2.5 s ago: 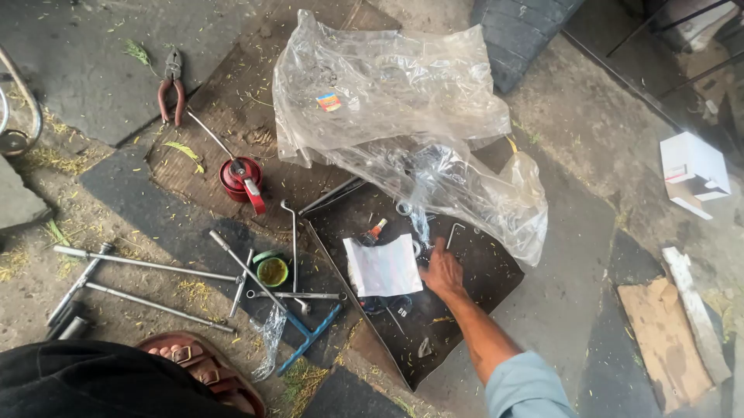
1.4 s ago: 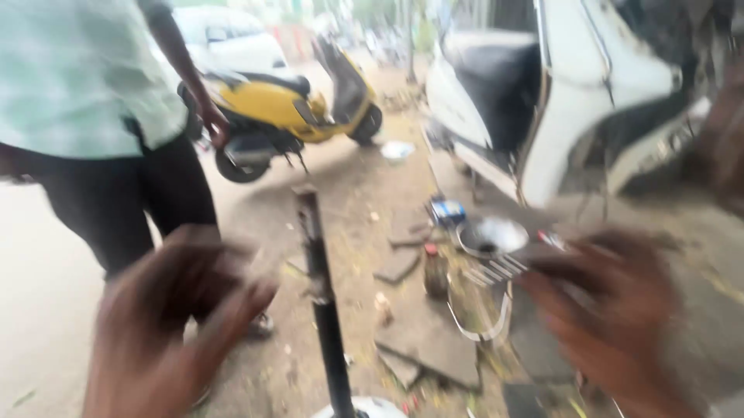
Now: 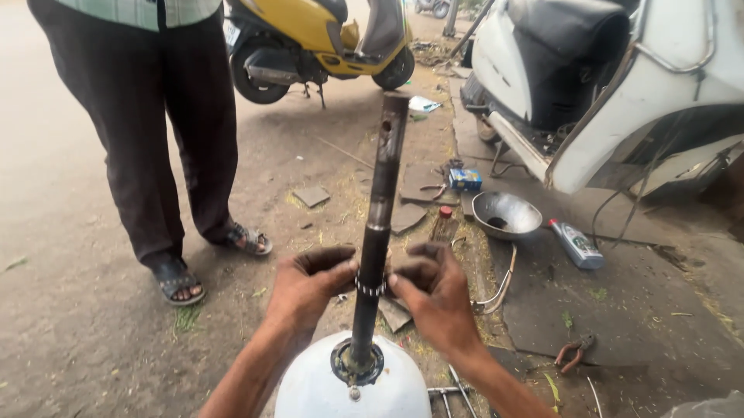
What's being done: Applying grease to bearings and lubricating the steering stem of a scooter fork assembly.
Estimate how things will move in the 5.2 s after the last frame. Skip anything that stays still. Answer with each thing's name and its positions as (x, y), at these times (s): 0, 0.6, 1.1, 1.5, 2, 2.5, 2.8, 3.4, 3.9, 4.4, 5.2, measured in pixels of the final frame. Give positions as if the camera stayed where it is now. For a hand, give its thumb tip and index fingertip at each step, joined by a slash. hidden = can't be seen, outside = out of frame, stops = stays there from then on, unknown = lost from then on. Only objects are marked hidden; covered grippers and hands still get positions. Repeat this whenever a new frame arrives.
caged ball bearing ring: (370, 287) (359, 362) (362, 372) (362, 374) (362, 374) (361, 373) (352, 366) (352, 365) (365, 363) (364, 364) (357, 363)
left hand: (355, 263)/(352, 252) (337, 349)/(338, 331) (345, 361)/(350, 346) (349, 367)/(346, 355) (346, 365)/(346, 353) (345, 362)/(345, 352) (331, 344)/(341, 328) (324, 341)/(329, 323) (317, 339)/(328, 320) (314, 335)/(324, 321) (310, 332)/(317, 315)
right hand: (395, 281)/(407, 254) (386, 351)/(392, 321) (377, 362)/(385, 326) (376, 361)/(379, 322) (377, 363)/(383, 322) (379, 371)/(385, 331) (376, 390)/(355, 355) (382, 405)/(352, 373) (404, 364)/(381, 325) (385, 369)/(353, 342) (388, 367)/(387, 353)

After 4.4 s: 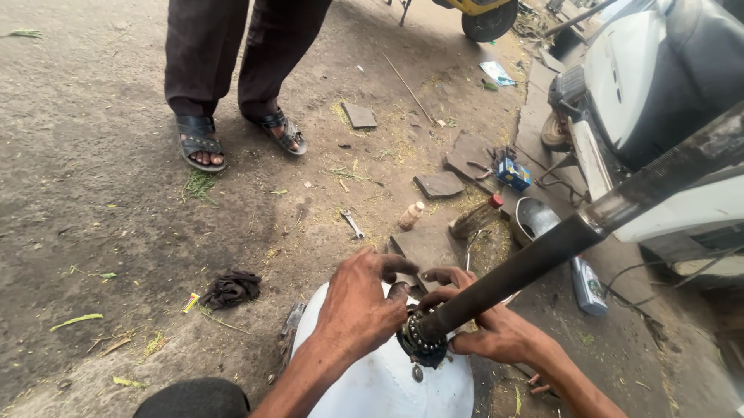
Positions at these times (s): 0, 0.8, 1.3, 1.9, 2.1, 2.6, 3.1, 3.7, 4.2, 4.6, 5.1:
left hand: (402, 291)/(411, 277) (396, 284)/(404, 267) (395, 286)/(405, 268) (394, 285)/(402, 270) (392, 285)/(402, 270) (389, 285)/(402, 267) (388, 283)/(399, 262) (386, 282)/(399, 261) (386, 284)/(399, 262) (388, 282)/(402, 263) (393, 280)/(404, 260)
right hand: (452, 353)/(420, 307) (462, 356)/(446, 333) (474, 391)/(449, 359) (457, 373)/(423, 342) (454, 370)/(419, 337) (452, 340)/(418, 310) (445, 326)/(427, 314) (464, 341)/(416, 326) (487, 348)/(439, 339) (485, 364)/(477, 358) (485, 383)/(440, 354)

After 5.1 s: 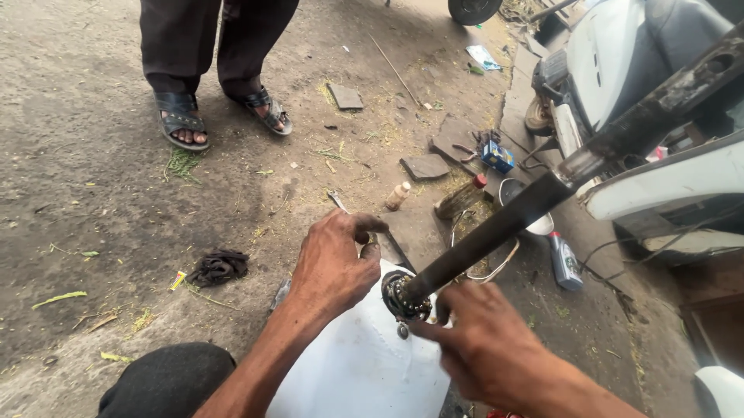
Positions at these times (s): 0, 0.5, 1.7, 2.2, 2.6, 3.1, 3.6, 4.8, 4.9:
right hand: (458, 343)/(416, 318) (448, 320)/(419, 285) outside outside outside outside (453, 382)/(417, 319) (381, 367)/(406, 308) (377, 367)/(398, 306)

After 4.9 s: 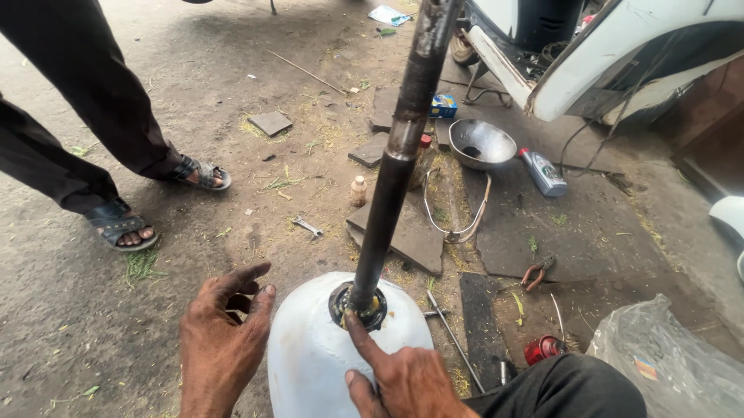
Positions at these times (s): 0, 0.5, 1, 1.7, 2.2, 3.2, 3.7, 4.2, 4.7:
left hand: (272, 294)/(263, 273) (266, 298)/(262, 271) (273, 292)/(268, 268) (273, 299)/(266, 277) (276, 304)/(266, 283) (284, 293)/(279, 265) (282, 292)/(279, 261) (284, 290)/(281, 261) (289, 289)/(282, 262)
right hand: (358, 375)/(358, 309) (370, 381)/(362, 317) (408, 347)/(395, 298) (421, 328)/(377, 291) (420, 336)/(386, 291) (400, 345)/(358, 319) (406, 338)/(358, 312) (409, 341)/(360, 321) (395, 327)/(383, 298)

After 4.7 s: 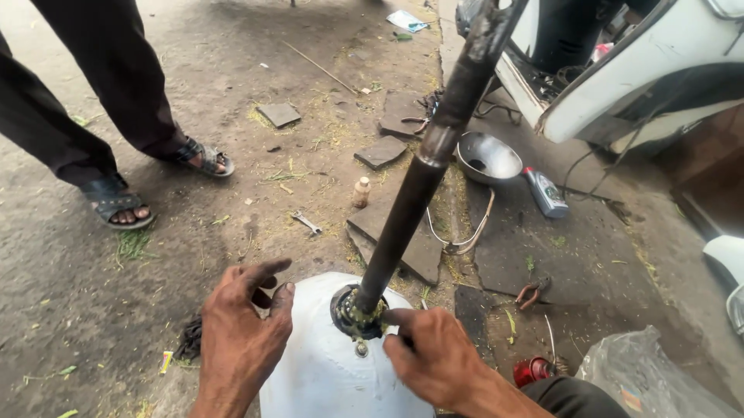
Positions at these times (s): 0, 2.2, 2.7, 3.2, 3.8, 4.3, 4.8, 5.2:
right hand: (395, 337)/(386, 306) outside outside (466, 295)/(434, 245) (389, 307)/(350, 281) (449, 307)/(428, 290) (367, 310)/(358, 275) (411, 321)/(372, 296)

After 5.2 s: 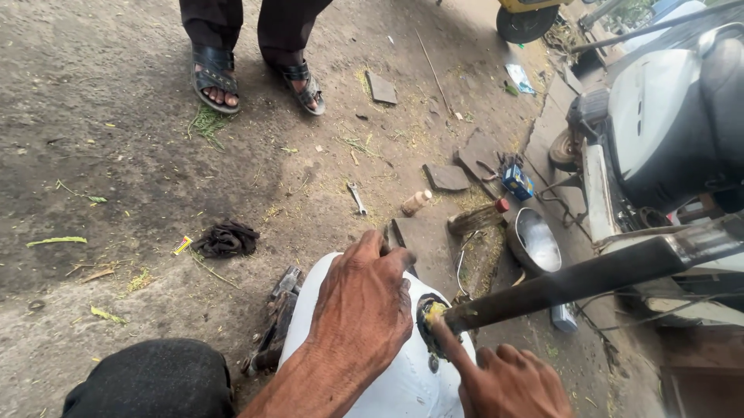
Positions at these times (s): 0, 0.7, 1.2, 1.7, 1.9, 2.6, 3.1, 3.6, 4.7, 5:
right hand: (473, 372)/(444, 324) (477, 386)/(460, 339) (464, 361)/(456, 346) (462, 382)/(450, 309) (458, 377)/(446, 314) (461, 376)/(436, 308) (485, 382)/(445, 338) (461, 412)/(459, 336) (471, 387)/(437, 333) (464, 412)/(456, 361)

